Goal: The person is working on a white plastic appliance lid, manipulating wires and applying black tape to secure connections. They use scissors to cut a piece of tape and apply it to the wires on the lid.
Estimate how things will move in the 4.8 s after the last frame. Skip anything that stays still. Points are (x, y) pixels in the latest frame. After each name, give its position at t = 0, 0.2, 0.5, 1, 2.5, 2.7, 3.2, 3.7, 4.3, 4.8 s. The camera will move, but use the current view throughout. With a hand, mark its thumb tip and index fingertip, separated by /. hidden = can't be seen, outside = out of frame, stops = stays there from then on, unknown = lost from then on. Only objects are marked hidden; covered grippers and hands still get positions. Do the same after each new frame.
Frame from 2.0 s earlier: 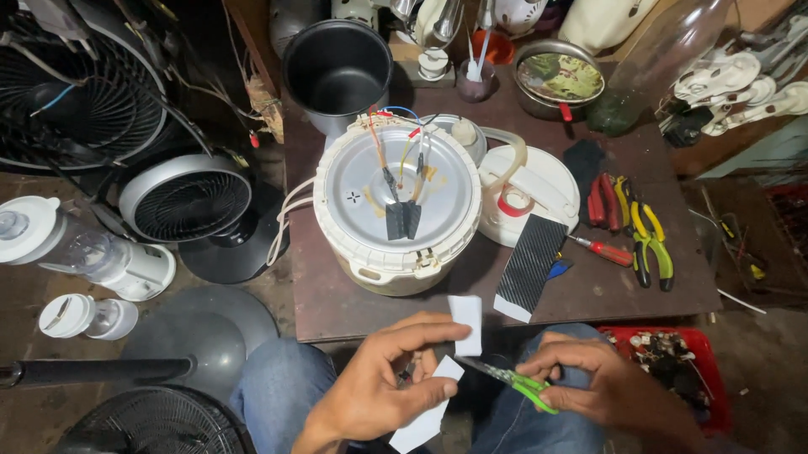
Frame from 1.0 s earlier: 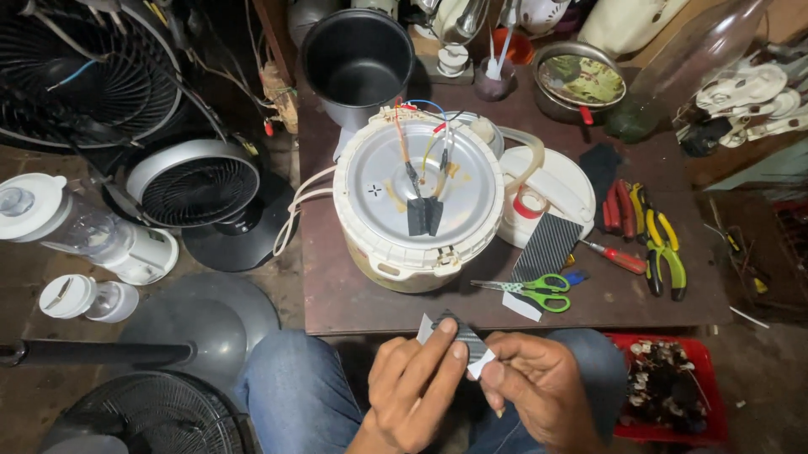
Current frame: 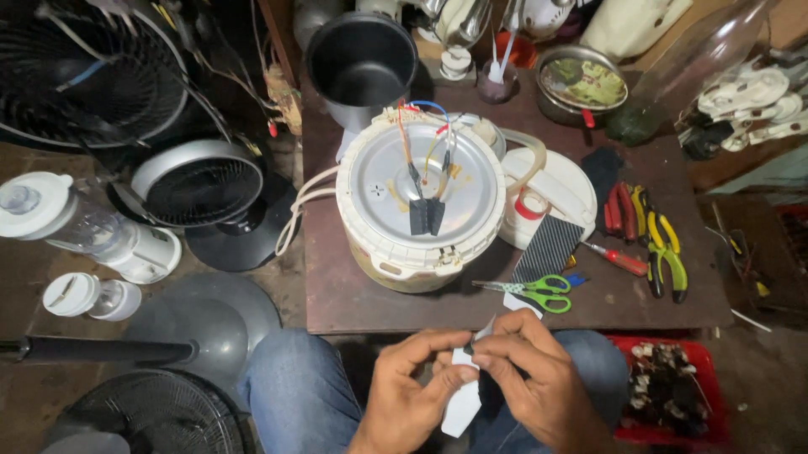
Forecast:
short piece of black tape: (471, 344) (465, 347) (464, 345) (443, 331) (456, 155) (456, 170) (451, 169) (448, 172) stops
long piece of black tape: (461, 397) (459, 393) (455, 390) (416, 377) (440, 199) (439, 200) (439, 200) (378, 120) (430, 101) (428, 104)
short white backing paper: hidden hidden hidden (514, 327) (447, 347) stops
left hand: (477, 367)/(472, 339) (470, 359)/(468, 340) (466, 354)/(468, 339) (419, 332)/(424, 325) (416, 109)/(427, 108) (455, 145)/(450, 124) (418, 219)/(425, 192) (384, 145)/(377, 123) (436, 138)/(432, 91) (447, 143)/(436, 110)
right hand: (483, 353)/(476, 352) (480, 354)/(473, 354) (477, 351)/(470, 350) (535, 335)/(531, 344) (462, 166)/(477, 135) (462, 164)/(477, 136) (456, 175)/(473, 136) (454, 171)/(471, 134) (459, 173)/(465, 138) (453, 182)/(452, 154)

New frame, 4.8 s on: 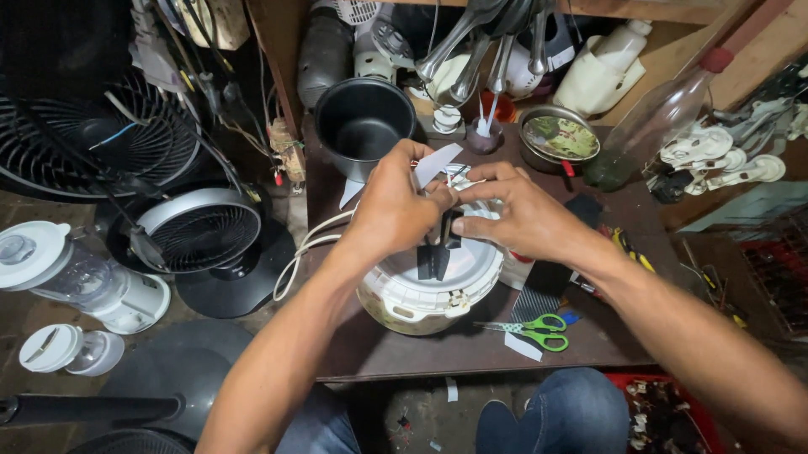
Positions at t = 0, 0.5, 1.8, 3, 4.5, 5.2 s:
long piece of black tape: (434, 164) (433, 164) hidden (428, 173) (477, 318) (497, 327)
left hand: (453, 198)/(441, 169) (449, 199)/(439, 168) (437, 246)/(432, 185) (442, 232)/(421, 173) (464, 333)/(457, 303) (488, 345)/(498, 326)
right hand: (457, 231)/(454, 206) (450, 233)/(455, 199) (470, 238)/(452, 235) (484, 224)/(450, 228) (535, 305)/(523, 280) (504, 344)/(507, 325)

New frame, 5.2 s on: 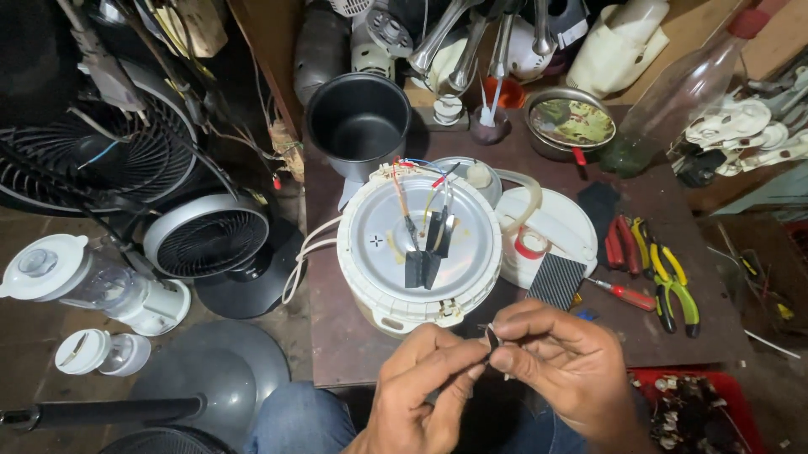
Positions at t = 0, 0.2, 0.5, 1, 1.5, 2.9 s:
long piece of black tape: (490, 343) (494, 360) (499, 368) (485, 353) (432, 393) (446, 217)
long white backing paper: hidden hidden hidden hidden (438, 395) (410, 418)
left hand: (477, 366)/(487, 345) (467, 368)/(496, 362) (470, 368)/(500, 363) (473, 374)/(490, 344) (410, 367)/(413, 390) (376, 235)/(417, 206)
right hand: (500, 360)/(503, 339) (500, 376)/(508, 356) (496, 382)/(513, 370) (492, 357)/(493, 359) (478, 438)/(498, 441) (501, 241)/(494, 178)

